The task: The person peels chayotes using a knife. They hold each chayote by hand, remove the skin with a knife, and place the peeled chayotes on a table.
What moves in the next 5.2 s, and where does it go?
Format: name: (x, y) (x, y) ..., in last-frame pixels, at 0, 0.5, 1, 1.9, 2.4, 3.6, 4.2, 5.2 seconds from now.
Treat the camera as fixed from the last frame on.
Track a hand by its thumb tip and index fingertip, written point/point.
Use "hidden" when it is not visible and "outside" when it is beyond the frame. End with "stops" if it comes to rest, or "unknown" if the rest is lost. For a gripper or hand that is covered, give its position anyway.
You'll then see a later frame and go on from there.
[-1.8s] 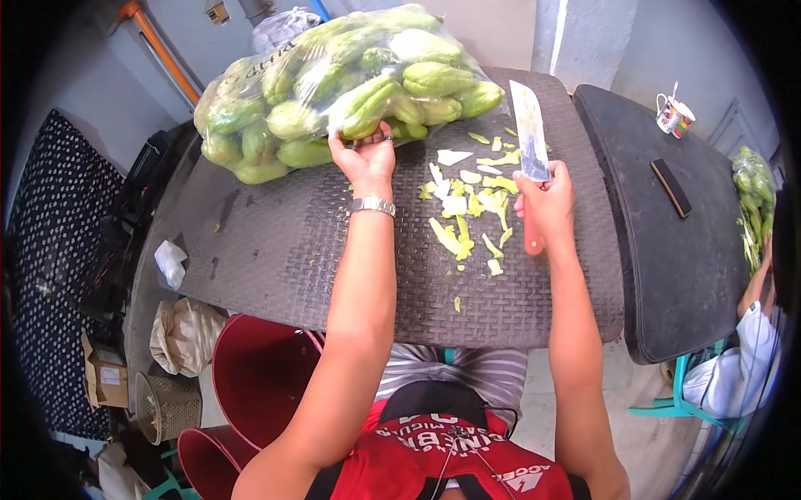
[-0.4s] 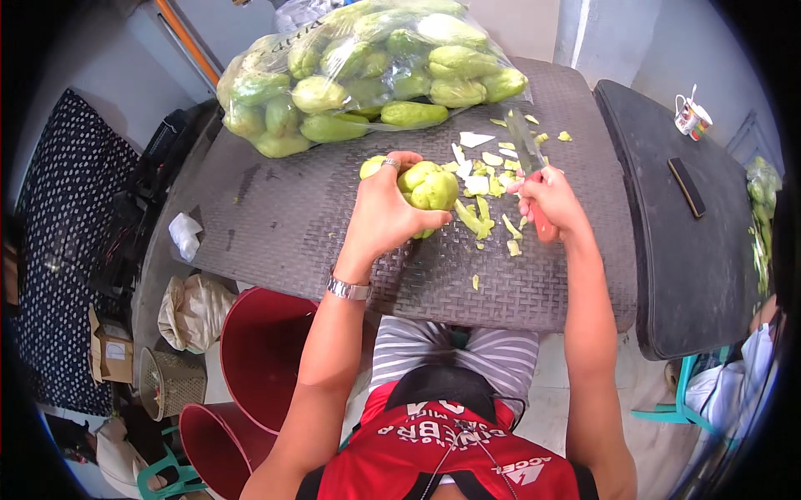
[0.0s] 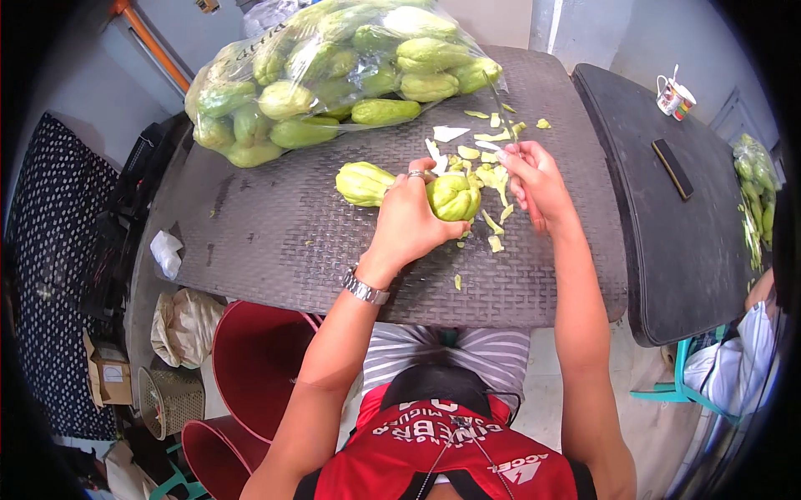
large knife with red handle: (511, 135) (507, 135) (503, 131) (524, 108) (477, 146) (486, 143) (435, 189) (469, 151)
green chayote: (453, 196) (453, 203) (446, 151) (434, 150) (438, 160) (439, 149) (457, 151) (448, 158)
left hand: (462, 224)/(428, 165) (456, 235)/(429, 174) (460, 185)/(427, 130) (456, 182)/(418, 126) (465, 191)/(433, 137) (463, 196)/(457, 164) (475, 198)/(461, 154) (453, 198)/(442, 153)
right hand: (502, 152)/(506, 150) (514, 141)/(507, 150) (512, 143)/(506, 156) (516, 146)/(518, 149) (486, 168)/(518, 178) (500, 166)/(521, 170) (449, 211)/(501, 192) (489, 173)/(526, 172)

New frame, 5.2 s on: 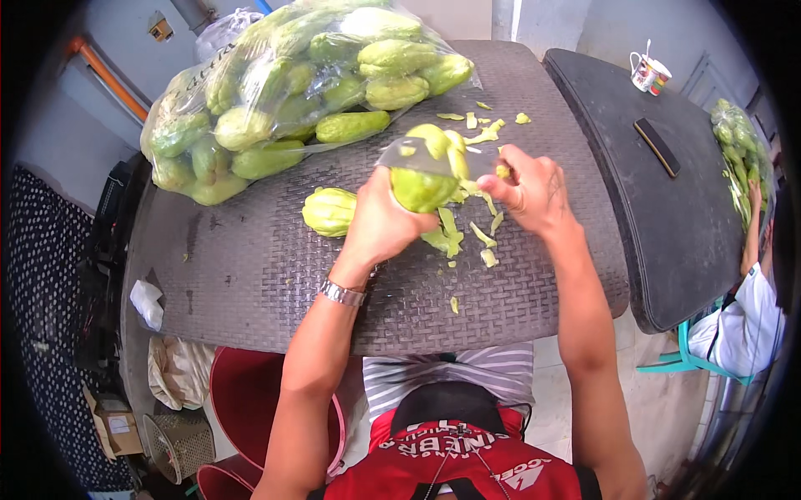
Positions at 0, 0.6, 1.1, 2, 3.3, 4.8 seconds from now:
large knife with red handle: (448, 160) (469, 134) (488, 117) (456, 137) (425, 170) (480, 115)
green chayote: (425, 170) (416, 162) (391, 155) (437, 172) (441, 162) (428, 168)
left hand: (436, 213)/(418, 165) (430, 208)/(404, 151) (414, 184)/(414, 149) (453, 217)/(450, 187) (453, 206)/(446, 182) (456, 214)/(442, 177)
right hand: (473, 184)/(511, 174) (489, 153)/(521, 172) (507, 139)/(532, 173) (483, 165)/(506, 173) (458, 193)/(504, 174) (500, 144)/(515, 161)

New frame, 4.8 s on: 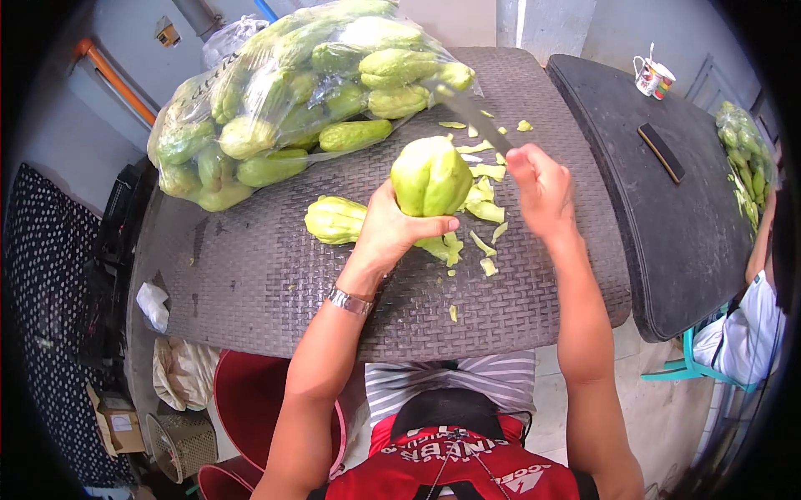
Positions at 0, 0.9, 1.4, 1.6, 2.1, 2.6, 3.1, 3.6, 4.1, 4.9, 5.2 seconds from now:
large knife with red handle: (482, 125) (461, 159) (461, 152) (451, 154) (476, 131) (478, 134) (473, 123) (476, 116) (461, 152) (483, 161) (481, 158)
green chayote: (431, 177) (438, 194) (425, 189) (427, 189) (433, 192) (388, 175) (351, 131) (345, 172) (453, 212) (397, 174) (381, 190)
left hand: (458, 224)/(444, 187) (447, 236)/(439, 184) (437, 230)/(430, 179) (437, 228)/(428, 181) (439, 237)/(435, 177) (393, 182)/(411, 160) (270, 154)/(347, 108) (303, 149)/(360, 132) (470, 198)/(479, 196) (363, 140)/(406, 140) (350, 161)/(398, 158)
right hand: (501, 154)/(517, 170) (491, 183)/(507, 180) (493, 176)/(513, 179) (484, 179)/(502, 182) (502, 155)/(524, 178) (497, 171)/(532, 170) (491, 161)/(533, 152) (499, 159)/(544, 141) (492, 182)/(512, 136) (504, 166)/(533, 160) (510, 173)/(538, 168)

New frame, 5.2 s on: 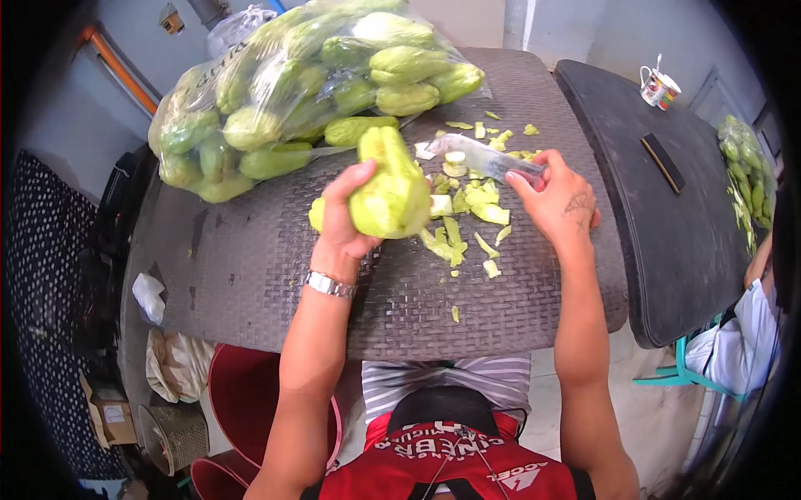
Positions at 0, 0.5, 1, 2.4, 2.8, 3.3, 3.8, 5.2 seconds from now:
large knife with red handle: (488, 160) (522, 139) (478, 267) (502, 128) (523, 301) (543, 251) (533, 165) (459, 139)
green chayote: (389, 187) (412, 191) (345, 170) (365, 177) (358, 179) (356, 179) (366, 181) (444, 193)
pile of chayote peels: (468, 200) (468, 200) (468, 200) (503, 118) (492, 119) stops
left hand: (360, 157)/(407, 156) (388, 148)/(427, 157) (299, 142)/(356, 130) (323, 148)/(379, 143) (313, 150)/(376, 143) (312, 149)/(368, 139) (325, 153)/(381, 146) (464, 224)/(440, 186)
right hand: (516, 177)/(543, 173) (554, 169)/(582, 164) (522, 279)/(531, 270) (526, 149)/(533, 140) (562, 303)/(566, 295) (578, 269)/(584, 261) (569, 180)/(572, 168) (468, 194)/(494, 167)

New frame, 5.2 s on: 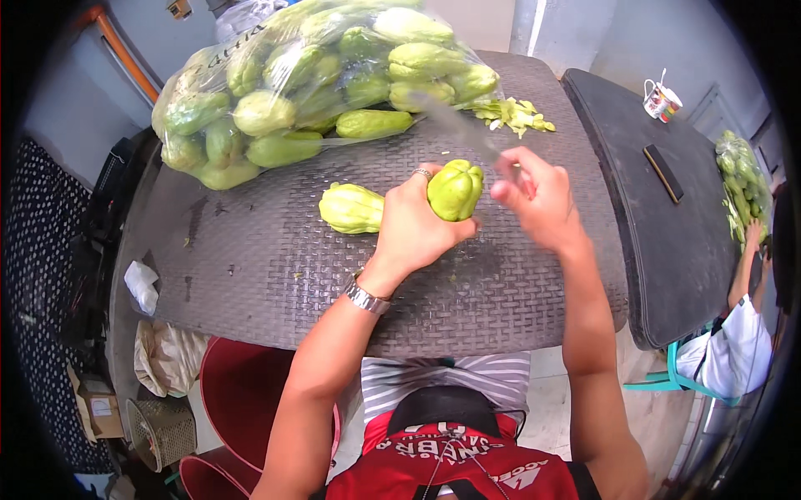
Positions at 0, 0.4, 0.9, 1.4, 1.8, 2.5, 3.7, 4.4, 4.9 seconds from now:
large knife with red handle: (473, 137) (428, 213) (431, 202) (432, 170) (497, 128) (527, 93) (532, 132) (520, 117) (417, 204)
green chayote: (454, 190) (463, 187) (467, 199) (469, 215) (467, 206) (469, 200) (445, 169) (415, 161) (440, 166)
left hand: (474, 222)/(451, 184) (473, 227)/(467, 200) (478, 229)/(467, 197) (477, 231)/(455, 207) (473, 225)/(447, 185) (476, 221)/(447, 188) (401, 123)/(445, 125) (380, 127)/(434, 134) (401, 148)/(448, 156)
right hand: (482, 192)/(504, 167) (465, 251)/(486, 166) (473, 233)/(489, 181) (467, 208)/(485, 191) (517, 149)/(518, 169) (539, 84)/(531, 107) (515, 146)/(493, 167) (511, 147)/(496, 170) (443, 243)/(486, 215)

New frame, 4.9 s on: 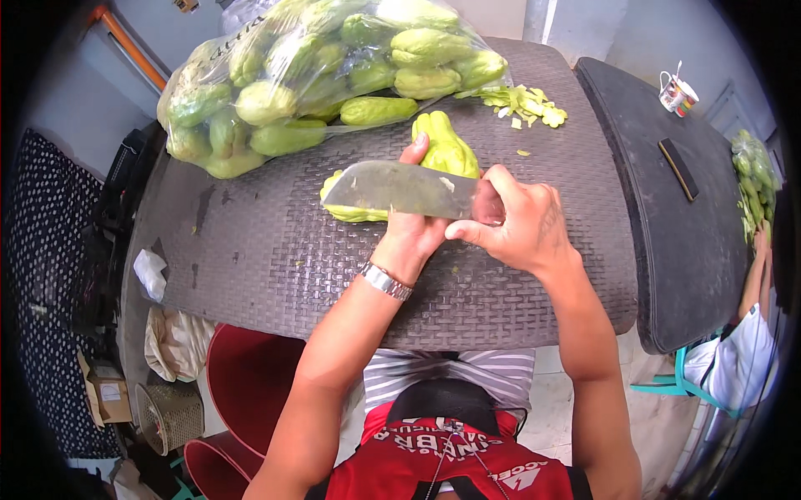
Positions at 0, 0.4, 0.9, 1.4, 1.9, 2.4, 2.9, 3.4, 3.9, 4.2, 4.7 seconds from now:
large knife with red handle: (419, 191) (417, 187) (418, 190) (428, 199) (436, 179) (495, 128) (430, 172) (447, 163) (437, 182) (444, 170) (472, 152)
green chayote: (446, 152) (439, 152) (438, 152) (443, 156) (446, 171) (453, 177) (447, 180) (450, 183) (448, 179) (448, 183) (445, 188)
left hand: (404, 134)/(454, 143) (392, 136)/(444, 142) (395, 135)/(443, 140) (407, 133)/(450, 135) (409, 140)/(457, 138) (419, 138)/(473, 152) (419, 146)/(453, 149) (417, 139)/(444, 137) (415, 139)/(453, 143) (412, 142)/(443, 137) (426, 148)/(462, 150)
right hand: (445, 233)/(492, 204) (450, 221)/(487, 193) (449, 221)/(489, 189) (472, 218)/(509, 192) (479, 210)/(517, 193) (518, 144)/(509, 195) (466, 201)/(495, 202) (480, 195)/(516, 187) (472, 207)/(510, 193) (486, 198)/(521, 183) (499, 177)/(534, 174)

